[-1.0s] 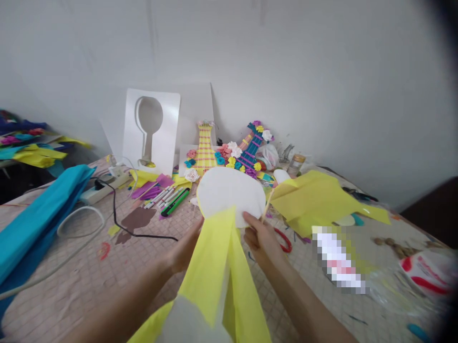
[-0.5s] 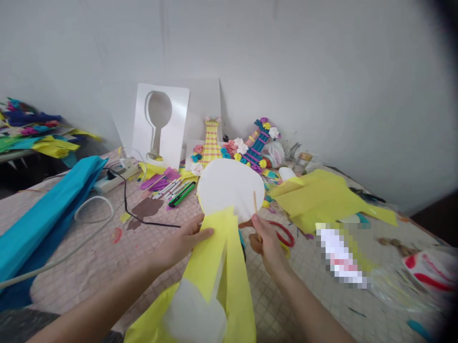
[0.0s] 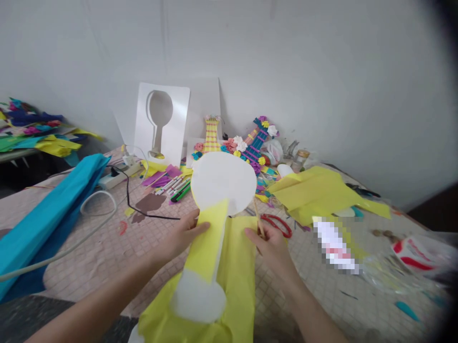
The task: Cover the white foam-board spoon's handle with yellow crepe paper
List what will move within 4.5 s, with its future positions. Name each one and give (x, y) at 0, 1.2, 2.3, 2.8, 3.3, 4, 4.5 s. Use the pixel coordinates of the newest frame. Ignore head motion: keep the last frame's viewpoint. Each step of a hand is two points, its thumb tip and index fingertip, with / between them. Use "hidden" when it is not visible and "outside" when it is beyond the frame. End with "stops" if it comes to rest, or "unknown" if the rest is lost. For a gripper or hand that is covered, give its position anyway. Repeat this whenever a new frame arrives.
white foam-board spoon with yellow crepe paper: (213, 233) (180, 210) (191, 194) (200, 198) (196, 206) (212, 205) (214, 207)
red and yellow scissors: (274, 227) (274, 227) (269, 235) (264, 231) (259, 227) (245, 229) (245, 228)
thin wooden stick: (257, 217) (295, 224) hidden hidden (279, 226) stops
left hand: (214, 225)/(216, 214) (183, 203)/(187, 197) (191, 185)/(193, 182) (206, 189)/(206, 186) (202, 196)/(199, 196) (223, 195)/(218, 195) (225, 197)/(219, 197)
right hand: (245, 230)/(253, 240) (290, 229)/(291, 221) (273, 246)/(273, 232) unknown

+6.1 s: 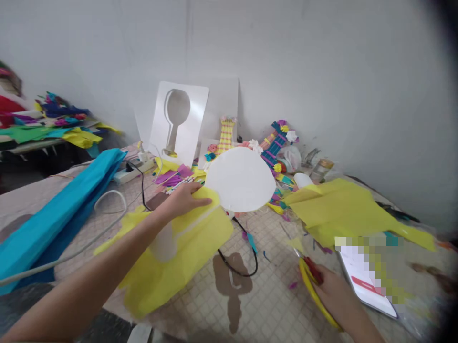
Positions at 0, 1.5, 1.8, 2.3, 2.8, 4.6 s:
white foam-board spoon with yellow crepe paper: (199, 212) (221, 231) (221, 230) (220, 231) (231, 237) (255, 199)
left hand: (213, 201)/(207, 199) (226, 210)/(224, 204) (224, 214)/(221, 207) (220, 213)/(221, 211) (244, 222)/(237, 217) (153, 234)/(189, 232)

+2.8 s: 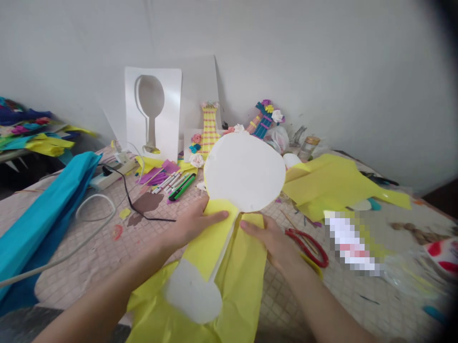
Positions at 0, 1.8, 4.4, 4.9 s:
white foam-board spoon with yellow crepe paper: (218, 229) (240, 185) (186, 214) (203, 178)
red and yellow scissors: (306, 248) (306, 248) (306, 248) (291, 249)
left hand: (231, 211)/(225, 206) (132, 239)/(175, 230) (157, 258)/(158, 244) (177, 225)/(165, 215)
right hand: (241, 221)/(236, 216) (261, 186)/(263, 178) (296, 249)/(296, 237) (297, 253)/(300, 239)

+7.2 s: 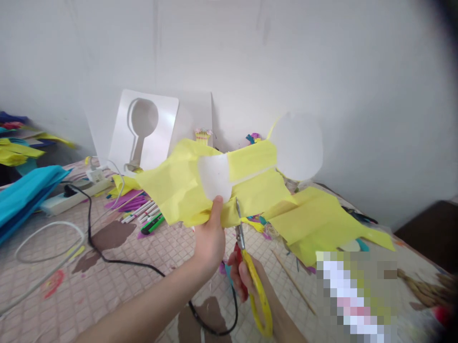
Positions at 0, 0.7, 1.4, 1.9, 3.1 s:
white foam-board spoon with yellow crepe paper: (247, 167) (248, 169) (250, 171) (256, 172) (261, 180)
left hand: (217, 197)/(214, 192) (217, 197)/(209, 189) (219, 201)/(211, 191) (222, 203)/(216, 198) (226, 203)/(215, 193)
right hand: (238, 261)/(228, 266) (237, 260)/(231, 274) (240, 261)/(230, 270) (230, 268)/(222, 264) (246, 259)/(232, 274)

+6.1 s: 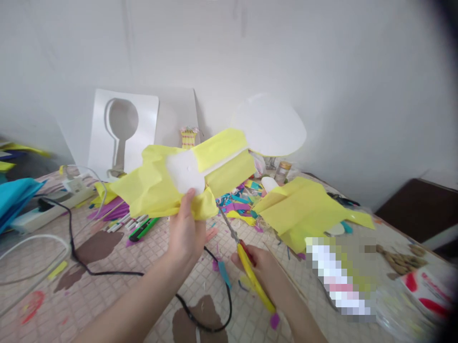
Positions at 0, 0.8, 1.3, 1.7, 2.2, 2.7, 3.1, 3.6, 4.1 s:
white foam-board spoon with yellow crepe paper: (218, 157) (226, 178) (239, 201) (203, 213) (189, 207) (188, 217) (190, 218) (186, 215) (181, 213)
red and yellow scissors: (244, 257) (259, 248) stops
left hand: (195, 190)/(189, 184) (191, 228)/(178, 214) unknown
right hand: (233, 256)/(238, 265) (227, 241)/(209, 228) (237, 234)/(229, 225) (228, 250)/(221, 236) (229, 243)/(227, 242) (220, 257)/(222, 255) (222, 263)/(216, 253) (224, 261)/(216, 252) (224, 257)/(218, 252)

